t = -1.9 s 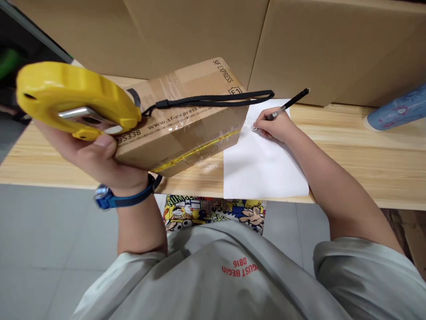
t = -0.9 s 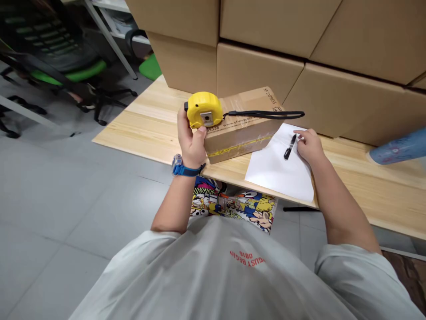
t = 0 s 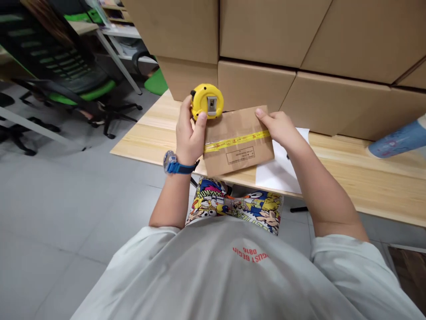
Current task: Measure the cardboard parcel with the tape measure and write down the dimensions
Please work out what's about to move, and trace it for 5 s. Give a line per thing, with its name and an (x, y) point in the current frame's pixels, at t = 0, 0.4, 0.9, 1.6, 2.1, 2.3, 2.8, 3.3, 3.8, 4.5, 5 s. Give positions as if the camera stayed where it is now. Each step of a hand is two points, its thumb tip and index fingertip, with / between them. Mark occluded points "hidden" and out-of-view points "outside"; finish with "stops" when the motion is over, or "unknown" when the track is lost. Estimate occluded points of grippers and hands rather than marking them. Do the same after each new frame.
small SF Express cardboard parcel: (237, 142) (229, 147) (224, 137) (229, 150) (223, 156) (223, 156) (223, 156) (223, 156) (223, 156) (227, 143) (221, 148)
yellow tape measure: (207, 102) (204, 128) (208, 132) (252, 109) (249, 122) (240, 127) (196, 143) (165, 153) (230, 134) (222, 111) (225, 108)
left hand: (206, 119)/(197, 98) (200, 137)/(198, 123) (219, 154)/(214, 128) (253, 117)/(250, 107) (250, 126)/(246, 118) (240, 130)/(237, 125) (199, 146)/(197, 141) (170, 154)/(166, 149) (232, 140)/(228, 134) (228, 117)/(222, 108) (228, 114)/(222, 107)
right hand: (251, 112)/(263, 128) (246, 111)/(243, 110) (203, 141)/(205, 130) (250, 155)/(254, 149) (248, 143)/(256, 126) (249, 144)/(247, 127) (249, 143)/(245, 130) (250, 143)/(246, 130) (242, 149)/(244, 137) (236, 144)/(244, 135) (223, 135)/(232, 125)

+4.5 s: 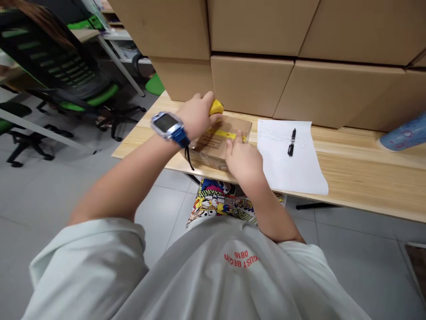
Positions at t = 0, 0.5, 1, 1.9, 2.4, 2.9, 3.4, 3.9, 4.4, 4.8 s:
small SF Express cardboard parcel: (221, 142) (215, 147) (215, 153) (210, 151) (210, 151) (221, 151) (209, 151) (222, 140) (232, 139) (232, 140)
yellow tape measure: (215, 108) (219, 105) (207, 121) (180, 165) (209, 118) (210, 113) (179, 110) (216, 117) (251, 112) (257, 113)
left hand: (221, 115)/(215, 106) (222, 111)/(216, 104) (210, 127)/(203, 121) (186, 166)/(177, 160) (211, 122)/(204, 119) (214, 117)/(207, 113) (183, 113)/(180, 104) (207, 123)/(220, 103) (240, 114)/(250, 105) (251, 114)/(258, 105)
right hand: (231, 142)/(240, 132) (217, 134)/(227, 123) (212, 135)/(218, 115) (210, 137)/(220, 120) (208, 137)/(216, 123) (224, 133)/(236, 119) (228, 130)/(242, 137) (232, 149)/(260, 105) (233, 151)/(263, 108) (233, 151)/(262, 110)

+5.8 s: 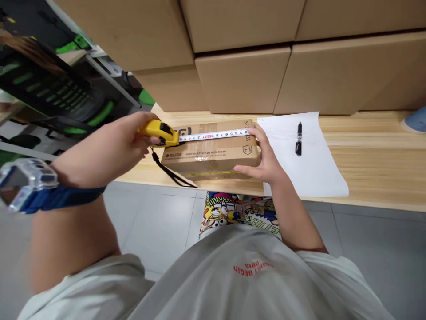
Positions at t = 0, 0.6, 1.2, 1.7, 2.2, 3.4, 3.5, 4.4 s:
small SF Express cardboard parcel: (212, 149) (213, 154) (195, 149) stops
yellow tape measure: (159, 133) (146, 130) (243, 117) (239, 119) (240, 116) (239, 113) (239, 114) (241, 122)
black pen: (299, 139) (299, 139) (299, 139) (295, 141) (326, 107) (309, 118) (309, 120) (296, 137)
left hand: (149, 139)/(160, 126) (142, 130)/(155, 114) (246, 117)/(243, 95) (243, 125)/(242, 102) (237, 127)/(239, 93) (239, 126)/(240, 89) (241, 124)/(237, 95) (244, 127)/(232, 105)
right hand: (234, 171)/(242, 129) (236, 169)/(246, 130) (264, 151)/(258, 124) (291, 131)/(289, 127) (316, 96)/(304, 122) (284, 133)/(287, 132) (285, 131)/(289, 131) (302, 131)/(292, 130)

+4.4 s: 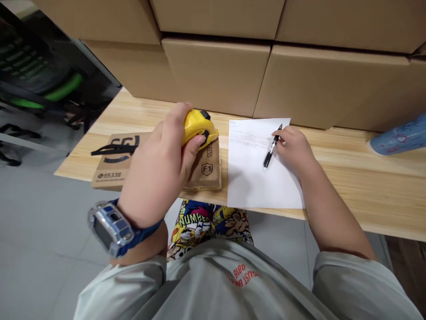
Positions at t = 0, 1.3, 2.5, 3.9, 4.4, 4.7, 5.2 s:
small SF Express cardboard parcel: (150, 162) (191, 159) (179, 159) (171, 158) (179, 158) (184, 161) (182, 160)
yellow tape measure: (198, 129) (215, 144) (202, 142) (87, 165) (86, 158) (170, 149) (191, 136)
black pen: (272, 147) (263, 146) stops
left hand: (199, 136)/(190, 106) (212, 147)/(224, 123) (193, 145)/(204, 125) (78, 169)/(95, 147) (81, 160)/(92, 134) (163, 154)/(174, 132) (189, 140)/(186, 121)
right hand: (278, 143)/(268, 140) (224, 136)/(215, 139) (207, 175)/(204, 135) (218, 169)/(204, 149) (214, 168)/(203, 146) (212, 169)/(202, 146) (211, 172)/(205, 139)

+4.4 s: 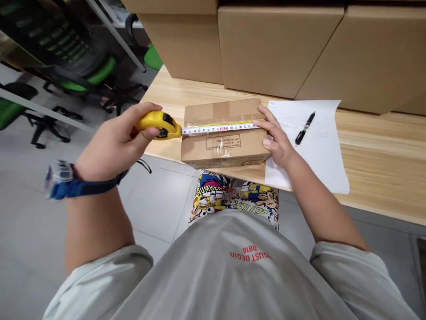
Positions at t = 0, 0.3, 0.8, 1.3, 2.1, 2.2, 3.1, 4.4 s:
small SF Express cardboard parcel: (225, 133) (230, 137) (228, 136) (229, 142) (226, 145) (225, 144) (216, 137) (216, 142)
yellow tape measure: (159, 125) (225, 122) (244, 111) (224, 97) (208, 120) (205, 120) (188, 158) (185, 124)
left hand: (161, 125)/(161, 105) (221, 125)/(228, 106) (245, 113)/(239, 96) (227, 96)/(220, 79) (209, 124)/(204, 103) (208, 125)/(202, 104) (194, 161)/(185, 141) (189, 130)/(167, 108)
right hand: (262, 144)/(251, 123) (260, 145)/(250, 122) (257, 148)/(255, 114) (254, 168)/(243, 135) (222, 122)/(225, 102) (220, 120)/(224, 105) (224, 120)/(226, 105) unknown

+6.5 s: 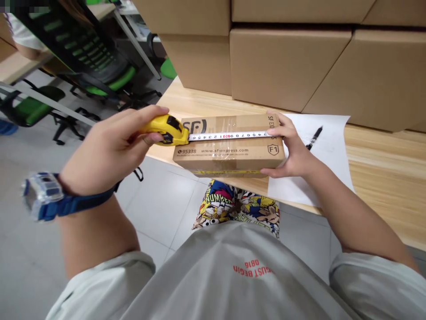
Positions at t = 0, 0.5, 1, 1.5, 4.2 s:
small SF Express cardboard parcel: (230, 144) (231, 144) (230, 143) (238, 148) (205, 148)
yellow tape measure: (166, 130) (147, 136) (198, 126) (269, 117) hidden
black pen: (313, 139) (313, 139) (313, 139) (313, 139) (348, 120)
left hand: (161, 130)/(163, 107) (146, 136)/(144, 116) (196, 130)/(202, 104) (258, 122)/(288, 96) unknown
right hand: (260, 174)/(266, 131) (261, 175)/(268, 132) (259, 176)/(265, 127) (258, 176)/(278, 112) (313, 137)/(315, 137)

